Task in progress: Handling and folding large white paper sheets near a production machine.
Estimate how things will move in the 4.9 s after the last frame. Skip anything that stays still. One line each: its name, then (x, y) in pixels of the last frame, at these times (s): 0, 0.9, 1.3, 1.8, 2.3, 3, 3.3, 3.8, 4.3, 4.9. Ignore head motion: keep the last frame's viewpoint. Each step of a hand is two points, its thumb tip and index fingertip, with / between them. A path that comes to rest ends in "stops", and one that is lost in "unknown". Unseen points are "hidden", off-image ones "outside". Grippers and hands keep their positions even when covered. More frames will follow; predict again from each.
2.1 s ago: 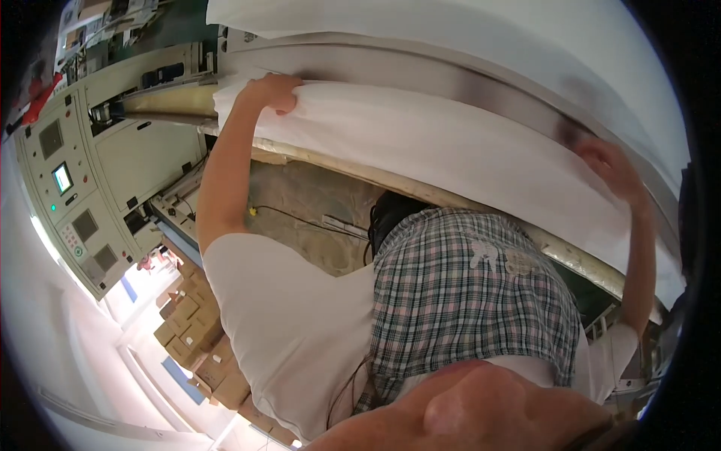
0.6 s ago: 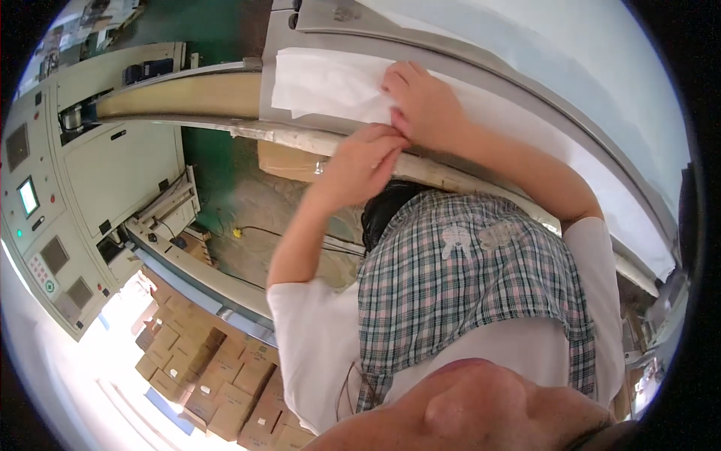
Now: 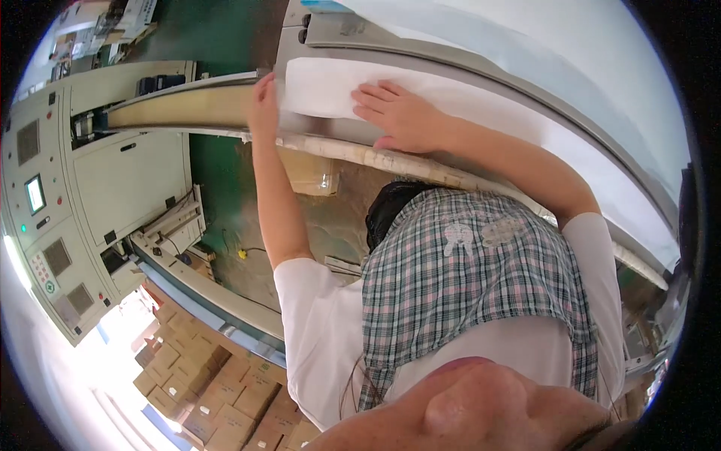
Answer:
long stack of folded white paper: (513, 129) (536, 151) (619, 200) (531, 193) (526, 178) (462, 148) (394, 121) (116, 101) stops
long stack of folded white paper: hidden hidden hidden hidden hidden hidden hidden hidden (487, 45) (510, 63)
left hand: (280, 87)/(276, 75) (301, 70)/(293, 67) (454, 99)/(438, 80) (424, 90)/(407, 76) (485, 145)/(476, 111) (514, 167)/(510, 139) (521, 179)/(521, 154) (302, 7)/(301, 7) outside outside
right hand: (379, 141)/(360, 110) (640, 212)/(643, 200) (668, 223)/(667, 226) (638, 224)/(639, 210) (618, 209)/(614, 189) (584, 169)/(577, 165) (527, 139)/(517, 135) (539, 103)/(519, 114) (542, 98)/(520, 111) (538, 112)/(518, 127)

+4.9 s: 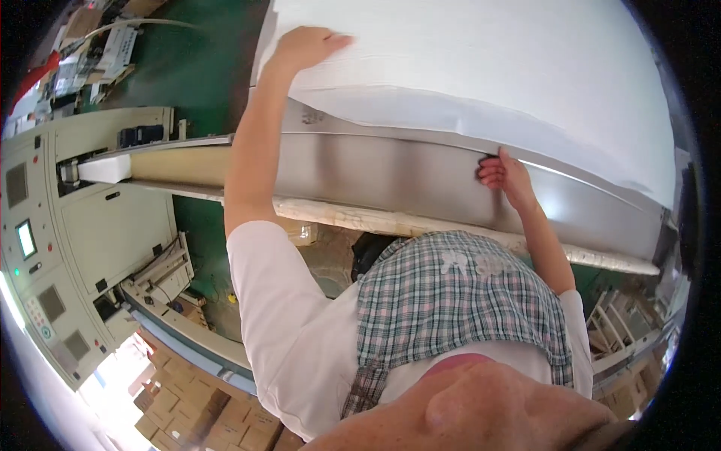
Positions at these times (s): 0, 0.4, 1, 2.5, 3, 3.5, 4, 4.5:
long stack of folded white paper: (473, 101) (498, 104) (528, 112) (498, 208) (506, 143) (499, 191) (487, 202) (477, 178)
left hand: (341, 43)/(326, 41) (392, 100)/(392, 53) (353, 88)/(349, 34) (316, 172)/(313, 144) (332, 101)/(329, 75) (323, 169)/(323, 145) (302, 190)/(303, 159) (326, 119)/(329, 111)
right hand: (502, 149)/(483, 166) (398, 86)/(392, 69) (592, 159)/(592, 114) (661, 246)/(667, 233) (653, 206)/(657, 196) (646, 242)/(654, 232) (642, 251)/(645, 234) (634, 224)/(628, 207)

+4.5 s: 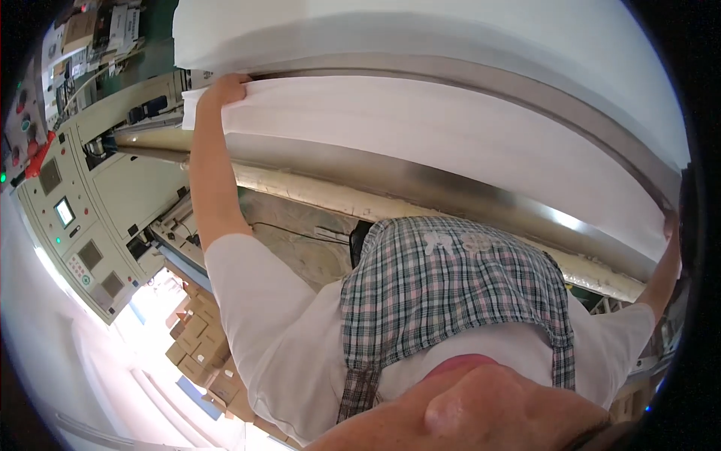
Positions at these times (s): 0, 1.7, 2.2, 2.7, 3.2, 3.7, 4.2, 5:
long stack of folded white paper: (439, 126) (249, 111) (259, 106) (259, 114) (279, 110) (304, 108) (263, 124) (421, 139)
left hand: (238, 91)/(249, 82) (215, 97)/(218, 93) (222, 85)/(224, 78) (259, 113)/(266, 115) (268, 107)/(275, 108) (248, 110)/(254, 108) (252, 86)/(248, 85) (259, 102)/(257, 92)
right hand: (665, 258)/(664, 230) (252, 95)/(246, 92) (258, 114)/(241, 110) (237, 88)/(257, 73) (239, 103)/(260, 85) (230, 112)/(248, 94) (250, 110)/(249, 102) (609, 229)/(608, 211)

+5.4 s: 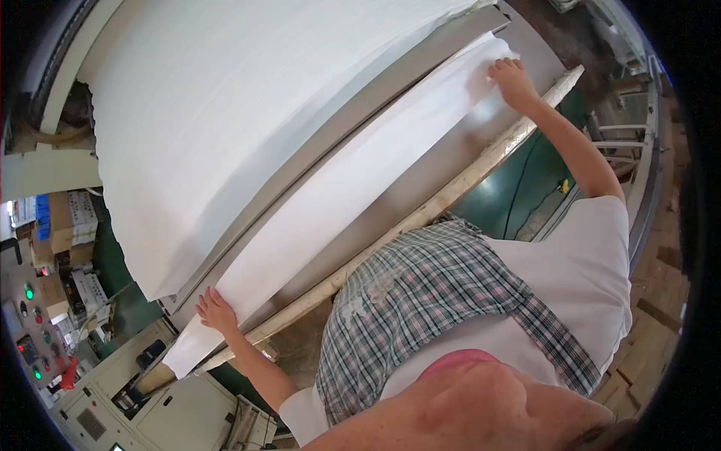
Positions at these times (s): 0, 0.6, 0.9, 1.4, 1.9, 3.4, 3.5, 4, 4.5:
long stack of folded white paper: (344, 183) (303, 201) (245, 307) (230, 345) (187, 373) (125, 395) stops
long stack of folded white paper: hidden hidden hidden hidden hidden (204, 222) (204, 224) (208, 219) (226, 201)
left hand: (214, 291)/(207, 289) (221, 280)/(218, 275) (216, 308)/(200, 309) (254, 301)/(236, 298) (268, 305)/(260, 298) (144, 281)/(147, 277) (145, 282)/(149, 279) (192, 253)/(171, 231) (191, 256)/(166, 233)
right hand: (499, 78)/(493, 69) (495, 50)/(483, 42) (455, 75)/(446, 65) (365, 182)/(352, 174) (273, 242)/(276, 243) (320, 161)/(321, 173) (323, 164)/(325, 175) (232, 228)/(239, 226) (205, 197)/(201, 182)

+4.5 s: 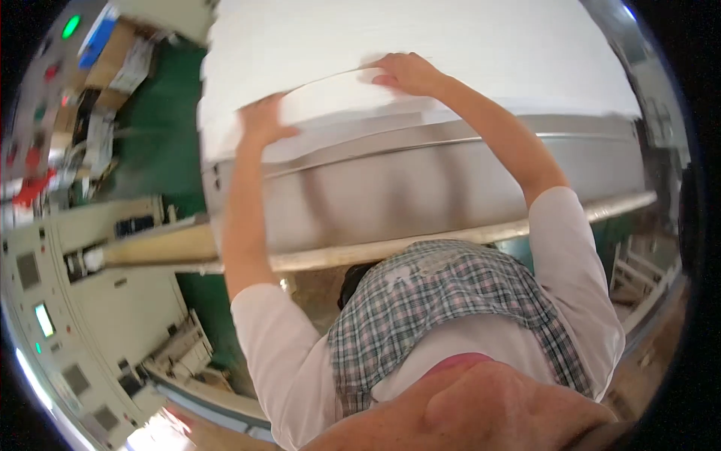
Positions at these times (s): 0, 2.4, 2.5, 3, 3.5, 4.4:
long stack of folded white paper: (389, 101) (453, 198) (473, 185) (452, 169) (425, 154) (401, 155)
left hand: (293, 132)/(282, 92) (253, 238)/(254, 220) (274, 177)/(279, 169) (270, 188)/(273, 175) (271, 214)/(266, 208) (203, 202)/(190, 194)
right hand: (379, 82)/(376, 68) (647, 162)/(642, 152) (636, 161)/(632, 151) (600, 128)/(597, 114) (569, 153)/(565, 139) (570, 153)/(568, 139)

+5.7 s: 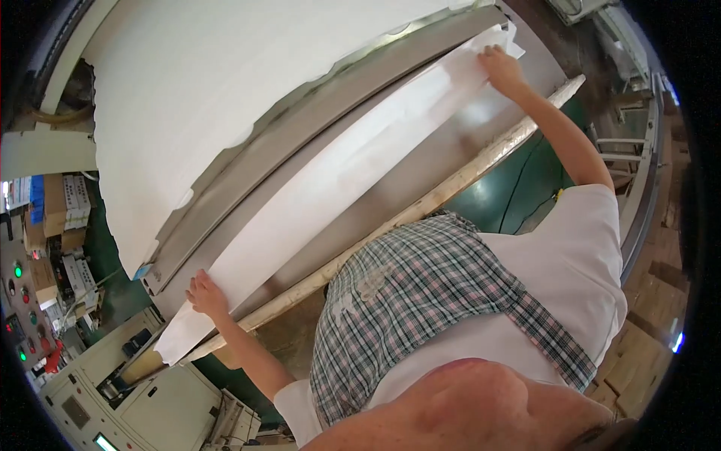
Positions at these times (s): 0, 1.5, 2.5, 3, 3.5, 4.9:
long stack of folded white paper: (332, 175) (244, 288) (109, 373) stops
long stack of folded white paper: hidden hidden hidden (182, 173) (178, 185) (241, 125)
left hand: (203, 273)/(199, 273) (241, 287)/(223, 283) (131, 278)/(130, 276) (119, 248)/(124, 240) (126, 250)/(132, 247) (164, 246)/(142, 223)
right hand: (491, 69)/(483, 59) (420, 121)/(401, 114) (276, 160)/(277, 176) (280, 155)/(283, 168) (286, 161)/(292, 176) (308, 100)/(286, 67)

